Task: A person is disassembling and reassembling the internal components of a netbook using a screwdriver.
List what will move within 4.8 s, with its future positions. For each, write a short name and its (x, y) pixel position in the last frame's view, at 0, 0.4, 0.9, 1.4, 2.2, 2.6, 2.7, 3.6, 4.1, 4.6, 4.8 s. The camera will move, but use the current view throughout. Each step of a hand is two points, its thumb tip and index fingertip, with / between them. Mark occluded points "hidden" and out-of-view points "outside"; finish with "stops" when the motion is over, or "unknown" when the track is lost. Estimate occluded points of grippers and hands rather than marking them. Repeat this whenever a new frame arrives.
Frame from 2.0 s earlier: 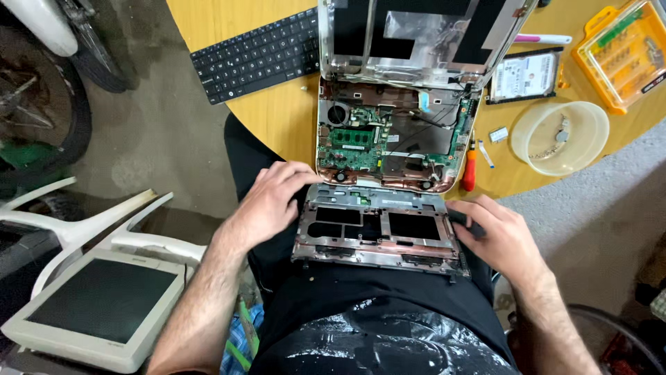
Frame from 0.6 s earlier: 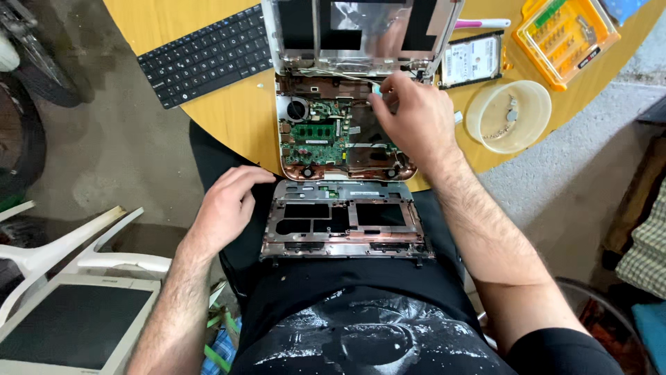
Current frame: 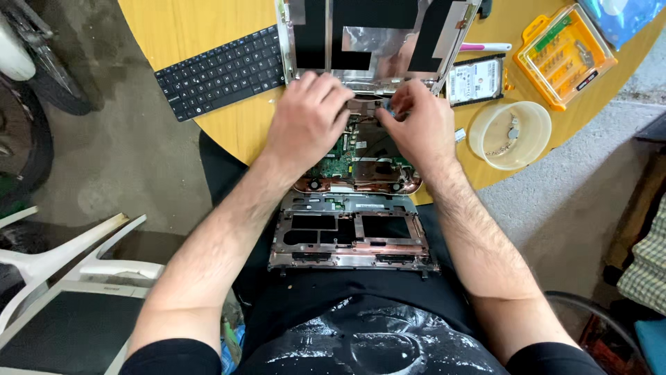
grey display cable with blue tag: (370, 97) (365, 114) (346, 111) stops
left hand: (347, 104)/(351, 98) (355, 105)/(351, 106) (324, 120)/(321, 109) (315, 123)/(318, 100) (325, 131)/(313, 108) (326, 128)/(307, 104) (327, 125)/(307, 102) (314, 133)/(303, 108) (301, 112)/(286, 86) (296, 109)/(286, 93) (301, 116)/(302, 115)
right hand: (380, 112)/(394, 108) (387, 128)/(397, 113) (401, 111)/(408, 111) (384, 158)/(382, 151) (369, 172)/(364, 162) (372, 154)/(375, 148) (372, 155)/(376, 148) (368, 153)/(369, 148) (369, 154)/(370, 148) (375, 148)/(370, 139) (374, 146)/(370, 138)

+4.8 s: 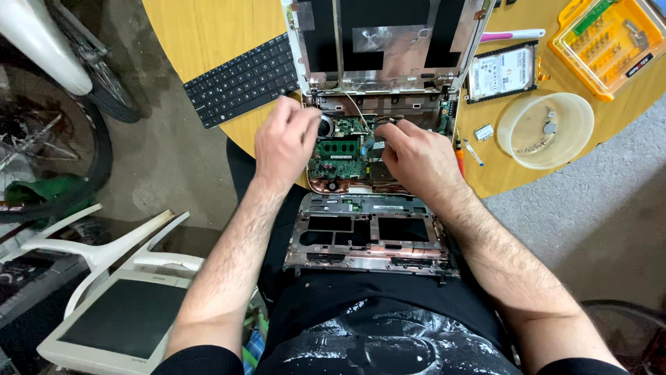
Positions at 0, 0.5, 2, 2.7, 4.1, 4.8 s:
left hand: (314, 118)/(316, 116) (321, 128)/(319, 112) (313, 125)/(315, 114) (310, 125)/(317, 114) (317, 108)/(310, 104) (314, 107)/(305, 98)
right hand: (389, 146)/(384, 137) (357, 137)/(353, 139) (327, 115)/(341, 122) (338, 114)/(343, 123) (342, 112)/(349, 116) (342, 109)/(348, 115)

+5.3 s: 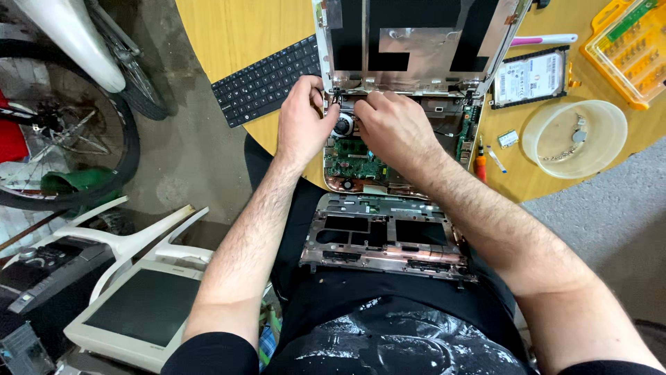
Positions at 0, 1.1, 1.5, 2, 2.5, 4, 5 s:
orange-red screwdriver: (480, 165) (485, 175) (433, 132) (369, 119) (367, 118) (498, 165) (476, 160)
left hand: (334, 109)/(322, 90) (332, 108)/(329, 85) (333, 111)/(332, 91) (333, 111)/(329, 92) (334, 111)/(329, 91) (319, 142)/(313, 130) (362, 118)/(351, 113)
right hand: (362, 117)/(369, 120) (482, 183)/(494, 174) (444, 115)/(443, 118) (353, 122)/(358, 115) (351, 121)/(357, 114) (485, 180)/(511, 162) (471, 184)/(485, 161)

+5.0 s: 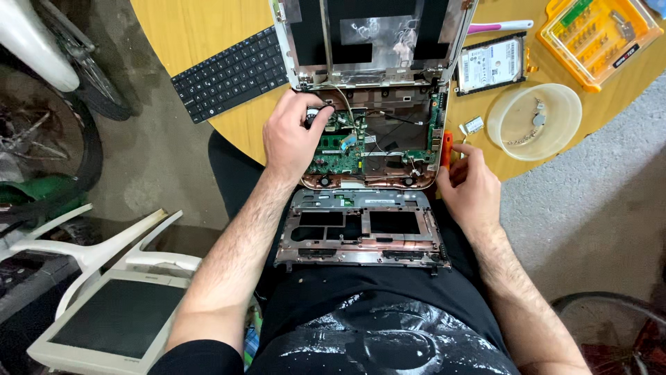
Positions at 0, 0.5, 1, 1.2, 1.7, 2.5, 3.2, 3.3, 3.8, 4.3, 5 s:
grey display cable with blue tag: (349, 105) (349, 105) (349, 105) (349, 105) (349, 105) (349, 105) (357, 104) (361, 100) (368, 91) stops
left hand: (333, 110)/(321, 105) (335, 112)/(328, 104) (316, 128)/(313, 111) (324, 132)/(320, 124) (336, 133)/(336, 119) (364, 151)/(341, 139) (357, 96)/(344, 99) (358, 93)/(347, 95) (346, 105)/(345, 106) (347, 136)/(348, 121) (343, 129)/(341, 122)
right hand: (443, 172)/(455, 150) (443, 172)/(456, 150) (418, 168)/(423, 149) (384, 155)/(383, 144) (378, 132)/(378, 137) (377, 125)/(374, 125) (376, 126)/(375, 131) (375, 126)/(375, 129) (373, 128)/(373, 131) (376, 132)/(374, 132) (376, 128)/(369, 128)

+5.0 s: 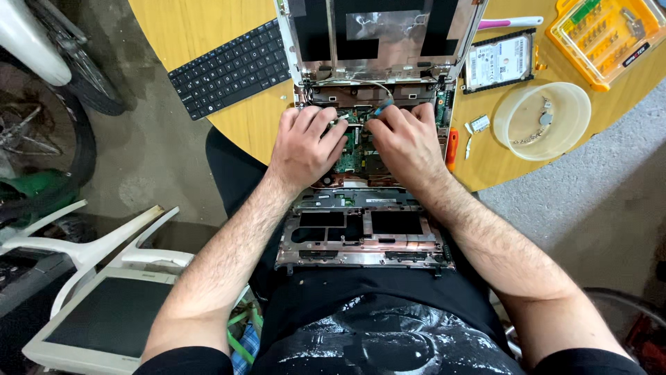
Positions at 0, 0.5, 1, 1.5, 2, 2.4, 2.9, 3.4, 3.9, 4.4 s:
metal-lined netbook palmrest panel: (362, 229) (362, 229) (362, 229) (362, 229) (362, 229) (370, 234) (369, 233) (371, 254) (368, 256) (373, 253)
left hand: (347, 129)/(346, 122) (297, 119)/(292, 113) (341, 118)/(342, 109) (311, 135)/(304, 142) (289, 197)/(293, 182) (290, 221)/(307, 203) (310, 222)/(312, 214) (294, 224)/(316, 228) (283, 222)/(306, 229) (283, 221)/(307, 226)
right hand: (380, 128)/(374, 128) (396, 140)/(394, 140) (406, 150)/(405, 148) (463, 173)/(453, 169) (439, 152)/(433, 128) (446, 220)/(435, 201) (440, 223)/(430, 215) (450, 222)/(438, 217) (396, 178)/(402, 184) (397, 181)/(399, 185)

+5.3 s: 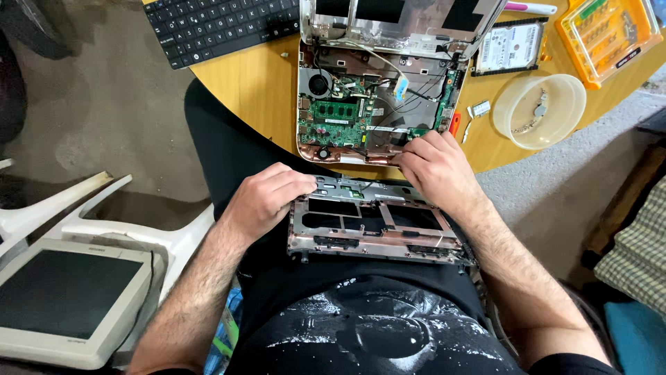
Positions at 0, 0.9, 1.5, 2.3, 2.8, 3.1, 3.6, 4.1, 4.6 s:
right hand: (399, 154)/(403, 163) (405, 156)/(403, 160) (400, 153)/(403, 161) (409, 155)/(413, 164) (400, 153)/(410, 166) (401, 152)/(413, 165) (401, 164)/(401, 165) (403, 180)/(392, 160) (441, 196)/(444, 186)

